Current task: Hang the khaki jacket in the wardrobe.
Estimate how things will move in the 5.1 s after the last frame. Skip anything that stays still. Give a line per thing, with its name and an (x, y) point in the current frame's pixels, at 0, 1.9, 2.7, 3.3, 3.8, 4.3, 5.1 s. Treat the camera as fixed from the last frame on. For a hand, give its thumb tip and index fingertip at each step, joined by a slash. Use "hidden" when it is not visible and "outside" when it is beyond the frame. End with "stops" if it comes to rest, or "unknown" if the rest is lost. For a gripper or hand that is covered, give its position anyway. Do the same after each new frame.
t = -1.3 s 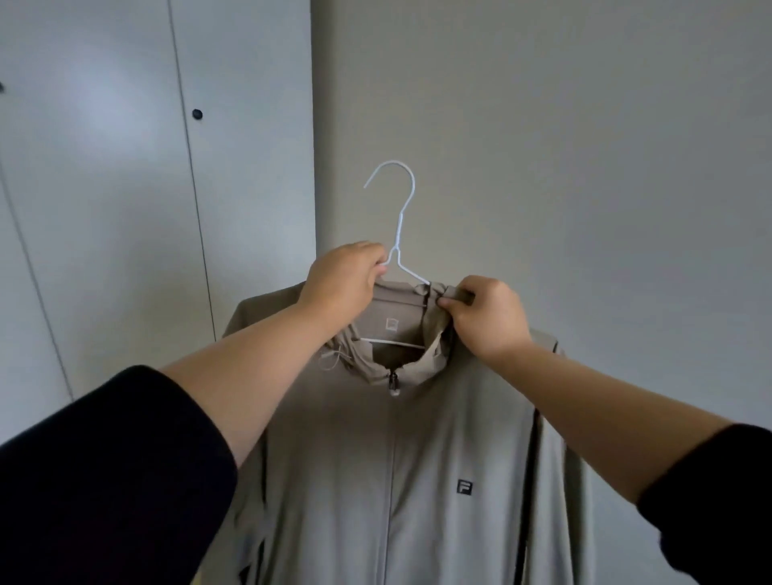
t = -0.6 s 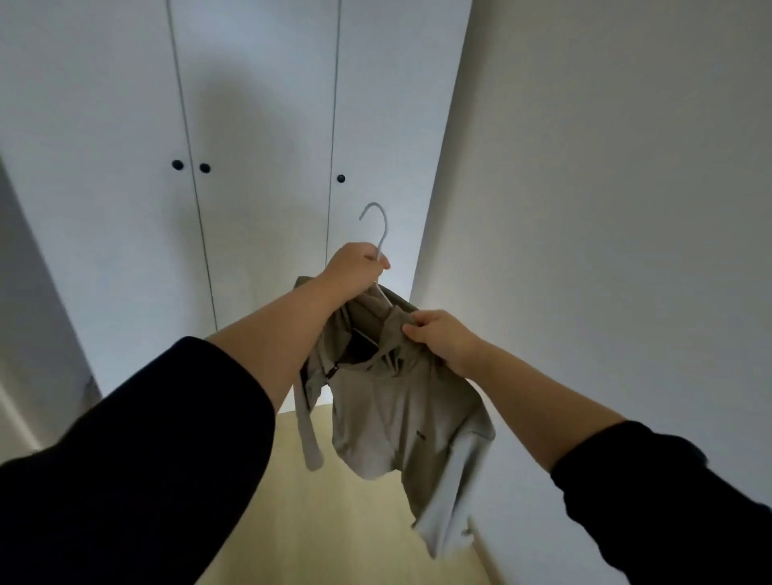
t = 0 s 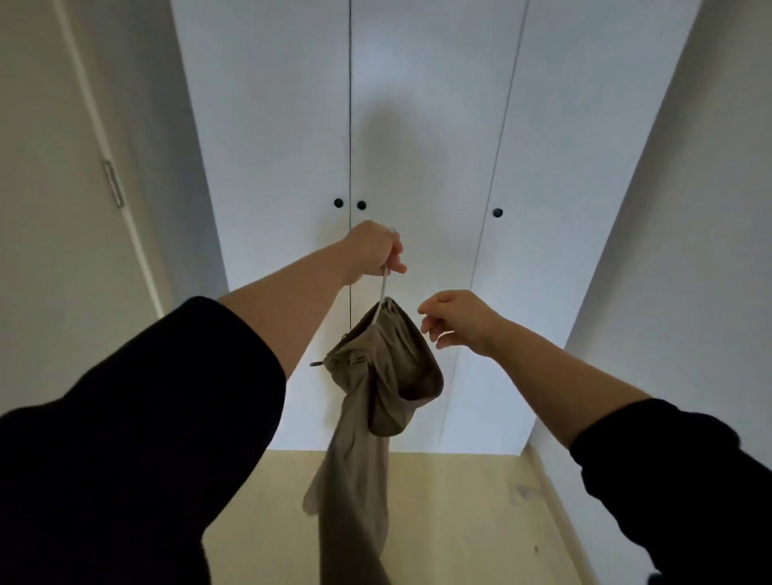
khaki hooded zip jacket: (368, 422) (287, 306) (386, 338) (414, 328) (384, 300) (370, 311) (279, 354)
white wire hanger: (384, 289) (288, 230) (395, 247) (405, 233) (393, 213) (369, 220) (260, 244)
white middle wardrobe door: (422, 193) (431, 211) (503, 242) (508, 214) stops
white left wardrobe door: (275, 181) (275, 181) (275, 181) (275, 181) (275, 181) (275, 198) (177, 244)
left hand: (392, 241)/(401, 254) (304, 201)/(309, 209) (406, 236)/(407, 231) (417, 226)/(421, 224) (357, 236)/(365, 227) (336, 247)/(333, 253) (126, 291)/(131, 294)
right hand: (424, 312)/(420, 318) (364, 220)/(369, 228) (511, 269)/(511, 280) (421, 299)/(431, 301) (412, 260)/(420, 268) (383, 264)/(387, 271) (270, 281)/(274, 286)

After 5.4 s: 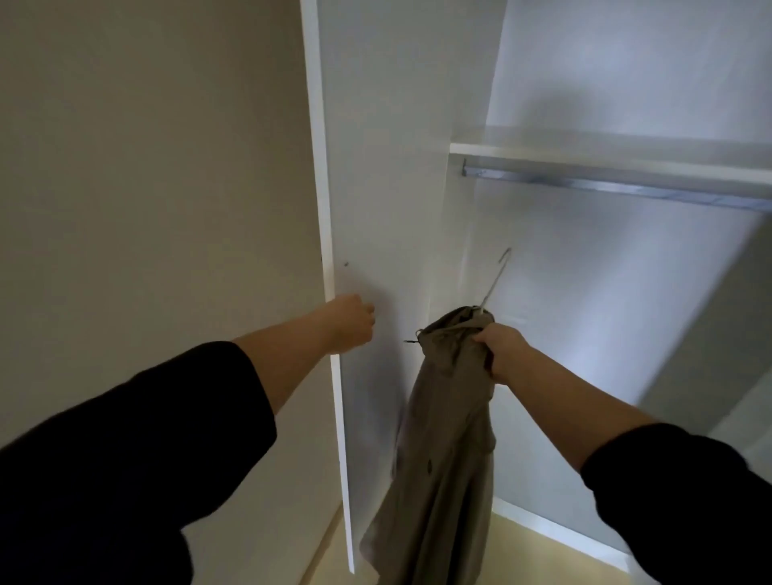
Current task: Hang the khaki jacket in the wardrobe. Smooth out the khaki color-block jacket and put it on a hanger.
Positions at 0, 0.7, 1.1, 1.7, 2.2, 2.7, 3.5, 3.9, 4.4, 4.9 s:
khaki hooded zip jacket: (444, 452) (463, 424) (518, 370) (495, 303) (477, 299) (497, 309) (497, 309) (497, 309) hidden hidden
white wire hanger: (490, 292) (561, 262) (574, 236) (528, 191) (506, 190) (516, 191) (544, 205) hidden hidden hidden
white left wardrobe door: (384, 253) (368, 226) (368, 226) (368, 226) (368, 226) (368, 226) (368, 226) hidden hidden hidden
left hand: (344, 329)/(349, 329) (504, 329)/(494, 336) (523, 276)/(516, 287) (495, 226)/(489, 242) (484, 231)/(481, 238) (512, 248)/(501, 243) (722, 360)/(737, 300) outside unknown
right hand: (472, 335)/(477, 339) (518, 315)/(519, 314) (539, 271)/(537, 272) (506, 220)/(502, 223) (506, 222)/(502, 229) (553, 243)/(549, 248) outside unknown

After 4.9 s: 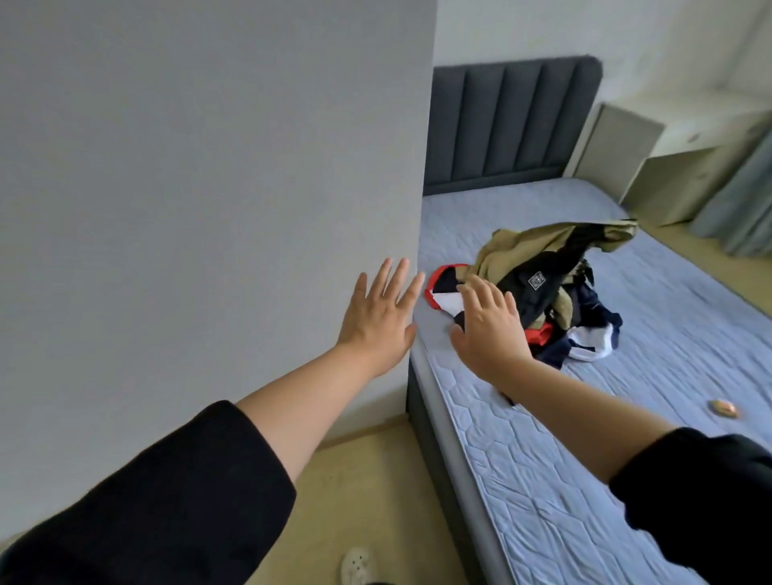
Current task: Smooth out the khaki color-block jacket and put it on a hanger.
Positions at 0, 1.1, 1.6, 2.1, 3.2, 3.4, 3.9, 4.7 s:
khaki and black color-block jacket: (543, 265) (543, 265) (526, 270) (531, 253) (490, 371) (513, 374) (510, 379) (530, 391)
left hand: (416, 318)/(418, 266) (500, 261)/(499, 242) (484, 282)/(482, 269) (508, 285)/(497, 260) (494, 297)/(486, 264) (517, 288)/(526, 275) (494, 257)/(513, 266) (435, 301)/(445, 257)
right hand: (454, 325)/(461, 286) (525, 272)/(531, 260) (530, 279)/(527, 274) (521, 263)/(524, 264) (552, 246)/(550, 229) (561, 226)/(553, 204) (592, 333)/(573, 321) (543, 232)/(508, 236)

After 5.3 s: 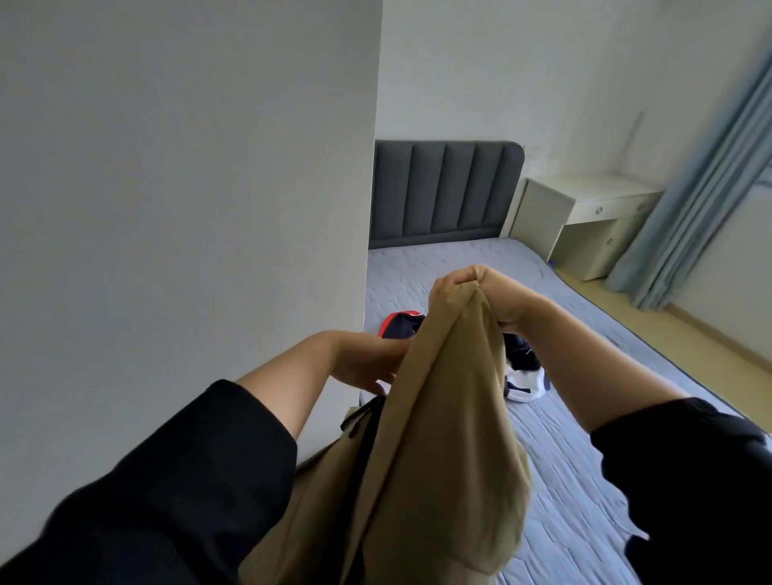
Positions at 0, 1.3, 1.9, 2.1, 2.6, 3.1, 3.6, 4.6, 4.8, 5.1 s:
khaki and black color-block jacket: (416, 464) (369, 423) (376, 449) (376, 452) (387, 425) (348, 415) (343, 427) (364, 393) stops
left hand: (429, 344)/(437, 375) (391, 298)/(399, 299) (379, 348)/(396, 338) (358, 362)/(362, 322) (361, 305)/(361, 324) (394, 268)/(396, 276) (278, 287)/(279, 292) (340, 251)/(362, 248) (340, 257)/(358, 255) (331, 285)/(333, 289)
right hand: (439, 303)/(432, 308) (425, 267)/(403, 317) (451, 304)/(430, 293) (437, 307)/(415, 294) (511, 285)/(487, 284) (413, 322)/(424, 284) (426, 274)/(408, 269) (485, 257)/(460, 262) (468, 282)/(458, 291) (491, 269)/(480, 273)

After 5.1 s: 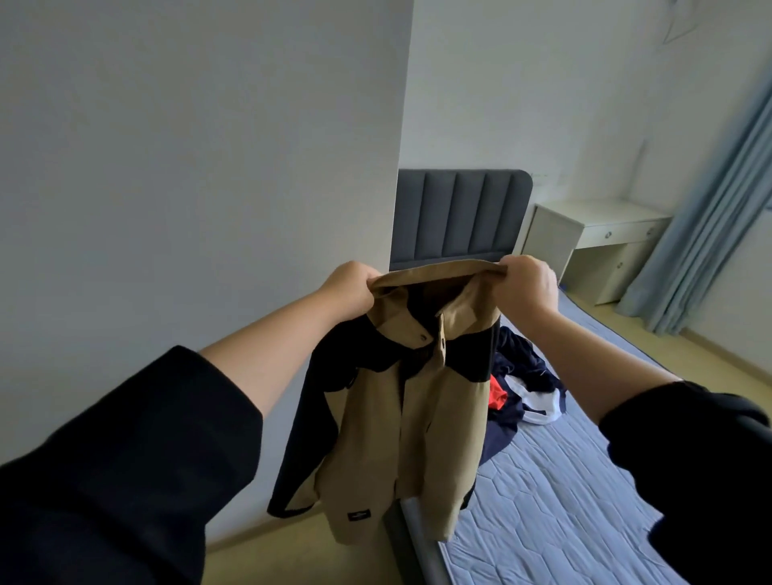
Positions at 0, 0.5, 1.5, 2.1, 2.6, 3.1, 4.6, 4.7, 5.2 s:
khaki and black color-block jacket: (396, 398) (417, 420) (582, 528) (614, 540) (493, 438) (463, 456) (479, 477) (482, 480) (486, 478)
left hand: (364, 296)/(368, 298) (394, 280)/(381, 288) (545, 583)/(528, 509) (536, 420)/(542, 439) (448, 365)/(439, 336) (442, 466)/(431, 446) (514, 566)/(491, 534) outside/(503, 543) (493, 550)/(492, 538)
right hand: (510, 283)/(500, 287) (495, 313)/(491, 322) (635, 376)/(642, 391) (709, 385)/(705, 394) (502, 340)/(524, 320) (468, 468)/(478, 451) (507, 543)/(502, 507) (515, 543)/(513, 514) (577, 512)/(569, 506)

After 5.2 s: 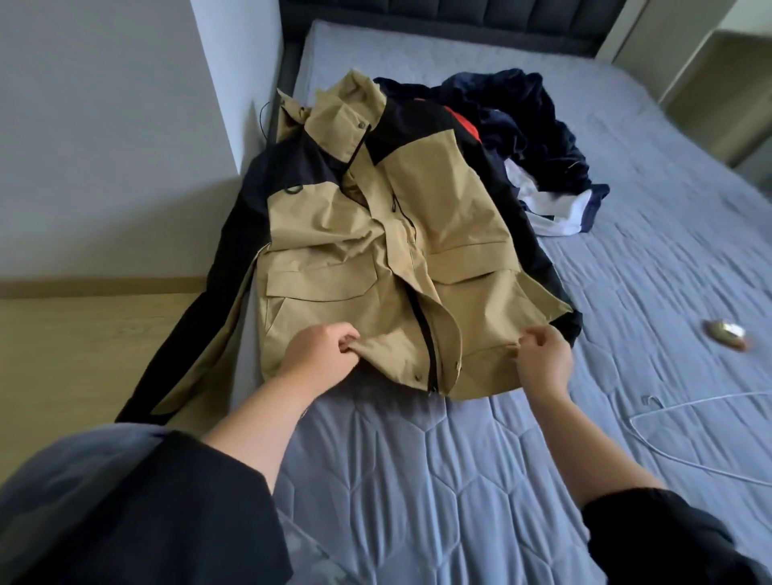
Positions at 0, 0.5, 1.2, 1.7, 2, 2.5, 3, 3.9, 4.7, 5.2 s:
white wire hanger: (712, 434) (712, 434) (712, 434) (712, 434) (771, 448) (692, 315) (378, 294) (398, 317) (438, 314) (434, 325)
left hand: (350, 349)/(359, 333) (423, 361)/(408, 320) (329, 364)/(320, 333) (452, 386)/(453, 345) (485, 416)/(487, 371) (425, 394)/(434, 379) (348, 340)/(341, 333) (328, 327)/(331, 327) (333, 273)/(343, 259) (343, 248)/(341, 239)
right hand: (539, 338)/(529, 330) (558, 329)/(562, 343) (395, 328)/(404, 305) (531, 359)/(534, 345) (611, 406)/(651, 412) (579, 329)/(569, 332) (485, 368)/(475, 359) (480, 340)/(472, 340) (469, 278)/(475, 292) (456, 287)/(461, 299)

